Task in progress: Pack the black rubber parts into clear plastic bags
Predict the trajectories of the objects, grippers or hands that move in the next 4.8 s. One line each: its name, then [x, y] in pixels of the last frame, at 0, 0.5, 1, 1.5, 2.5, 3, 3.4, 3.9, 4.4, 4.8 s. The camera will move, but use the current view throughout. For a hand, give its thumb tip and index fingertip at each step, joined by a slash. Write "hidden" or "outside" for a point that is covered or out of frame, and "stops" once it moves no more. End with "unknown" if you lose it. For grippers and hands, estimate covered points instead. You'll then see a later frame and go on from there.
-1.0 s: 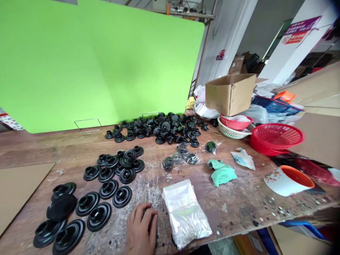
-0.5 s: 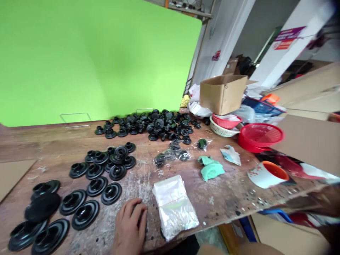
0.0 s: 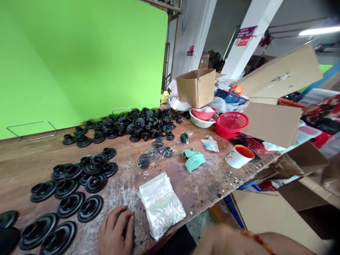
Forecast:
round black rubber part: [96, 183] [96, 183] [96, 183] [96, 183] [90, 188] [114, 200] [118, 197] stops
clear plastic bag: hidden hidden [161, 204] [159, 204] hidden hidden [109, 234] [117, 241] outside outside
left hand: [132, 217]/[132, 212] [130, 219]/[133, 216] [129, 218]/[133, 214] [150, 228]/[155, 214] unknown
right hand: outside [212, 162]/[211, 163] [163, 191]/[160, 194] [162, 192]/[160, 197] [93, 190]/[86, 191] [110, 202]/[107, 200] [113, 240]/[113, 219] [119, 245]/[118, 230] [116, 235]/[130, 246] [112, 230]/[126, 247]

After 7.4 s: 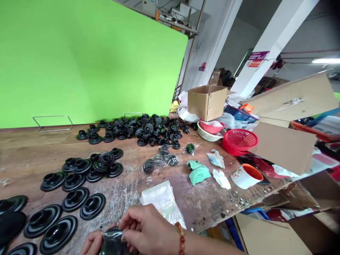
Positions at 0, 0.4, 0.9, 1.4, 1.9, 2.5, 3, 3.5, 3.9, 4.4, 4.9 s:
round black rubber part: [113, 242] [127, 200] [158, 146] stops
round black rubber part: [92, 206] [92, 206] [92, 206] [92, 206] [92, 206] [98, 230] [105, 225] [112, 223] [106, 215] [111, 242] [106, 242]
clear plastic bag: [114, 242] [128, 200] [158, 146] stops
clear plastic bag: hidden hidden [162, 214] [157, 215] [103, 248] outside outside outside [114, 246] outside outside
right hand: [124, 236]/[121, 233] [137, 188]/[132, 192] [161, 160]/[162, 156] [156, 201]/[154, 207] [97, 219]/[88, 220] [95, 232]/[89, 239] outside [118, 218]/[104, 225] [108, 208]/[119, 204] [109, 225]/[104, 236] [111, 238]/[111, 237]

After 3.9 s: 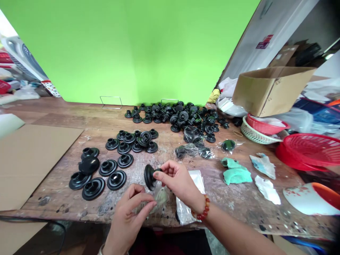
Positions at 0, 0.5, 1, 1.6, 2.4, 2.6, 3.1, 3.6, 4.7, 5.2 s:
round black rubber part: [151, 177] [152, 198] [148, 197] [143, 227] [183, 143] [184, 140] stops
round black rubber part: [151, 147] [151, 147] [151, 147] [151, 147] [151, 147] [151, 147] [151, 147] [151, 147] [151, 153] [159, 178]
clear plastic bag: [154, 202] [149, 221] [147, 222] [144, 224] [184, 142] [185, 139] stops
clear plastic bag: hidden hidden hidden hidden [191, 197] [191, 197] [188, 196] [148, 194] [142, 211] [152, 207]
left hand: [153, 202]/[155, 204] [146, 186]/[147, 191] [141, 188]/[142, 191] [142, 189]/[140, 198] [148, 192]/[144, 186] [154, 192]/[150, 189] [162, 194]/[159, 190] [145, 186]/[140, 177] [139, 194]/[138, 194] unknown
right hand: [154, 173]/[160, 173] [153, 186]/[149, 192] [152, 195]/[153, 195] [149, 200]/[157, 198] [184, 138]/[186, 140] [187, 172]/[187, 175] [186, 184]/[181, 185] [149, 199]/[147, 179] [150, 152]/[147, 144] [151, 201]/[151, 197]

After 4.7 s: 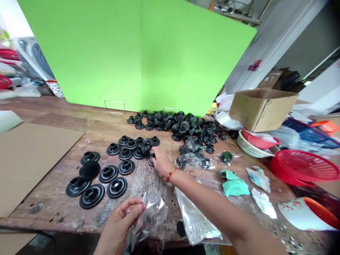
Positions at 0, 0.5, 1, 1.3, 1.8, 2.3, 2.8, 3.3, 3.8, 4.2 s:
round black rubber part: [153, 160] [164, 187] [164, 187] [161, 189] [149, 192] [155, 207] [151, 215] [154, 225] [177, 170] [177, 169]
clear plastic bag: [147, 221] [159, 217] [166, 229] [150, 228] [155, 228] [160, 234] [151, 232] [154, 228] [178, 170] [178, 169]
clear plastic bag: hidden hidden hidden hidden hidden hidden hidden hidden [146, 230] [165, 227]
right hand: [153, 160]/[150, 152] [158, 211]/[157, 206] [176, 206]/[181, 226] [165, 191]/[154, 186] [150, 190]/[152, 187] [154, 198]/[151, 196] [159, 204]/[160, 205] [162, 213]/[163, 224] [177, 177]/[175, 175] [163, 203]/[160, 194]

